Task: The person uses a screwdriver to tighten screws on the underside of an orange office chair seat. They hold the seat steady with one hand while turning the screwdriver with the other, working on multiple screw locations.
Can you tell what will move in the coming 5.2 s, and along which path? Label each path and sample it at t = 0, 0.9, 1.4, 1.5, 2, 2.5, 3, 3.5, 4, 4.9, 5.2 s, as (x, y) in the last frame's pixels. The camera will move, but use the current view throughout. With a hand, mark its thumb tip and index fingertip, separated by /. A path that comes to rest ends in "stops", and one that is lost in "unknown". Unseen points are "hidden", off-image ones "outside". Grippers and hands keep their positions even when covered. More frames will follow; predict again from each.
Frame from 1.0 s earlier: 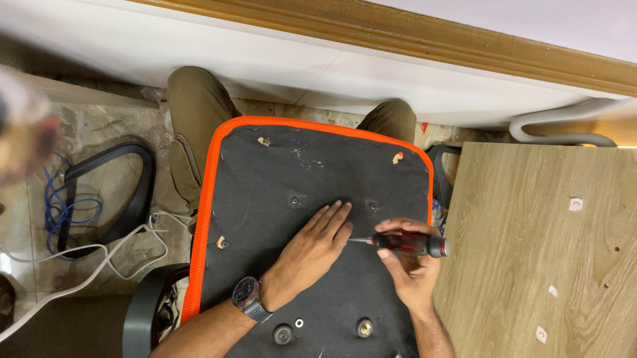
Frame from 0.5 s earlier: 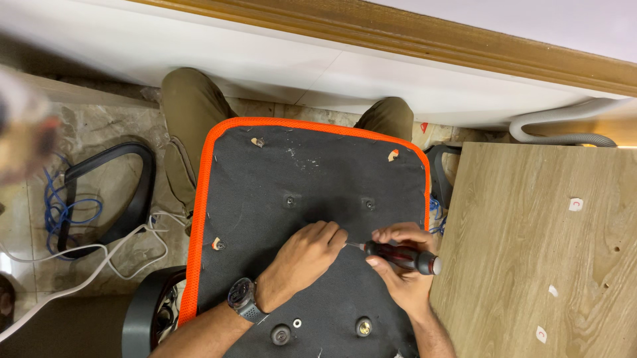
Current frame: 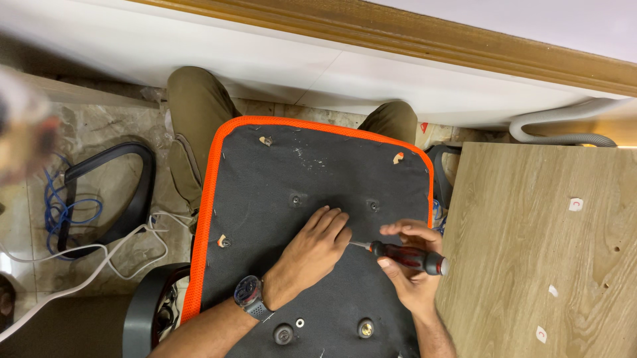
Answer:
black and red screwdriver: (403, 256) (404, 260) (392, 243) (390, 254) (395, 250) (398, 253) (398, 248) (401, 244) (393, 246) (399, 245) (400, 240)
right hand: (379, 258)/(405, 232) (371, 262)/(394, 239) (372, 252)/(387, 227) (362, 256)/(380, 238) (373, 256)/(391, 232) (369, 253)/(390, 235) (368, 263)/(393, 233) (381, 256)/(403, 234) (373, 255)/(389, 231) (383, 254)/(398, 229) (380, 254)/(399, 227)

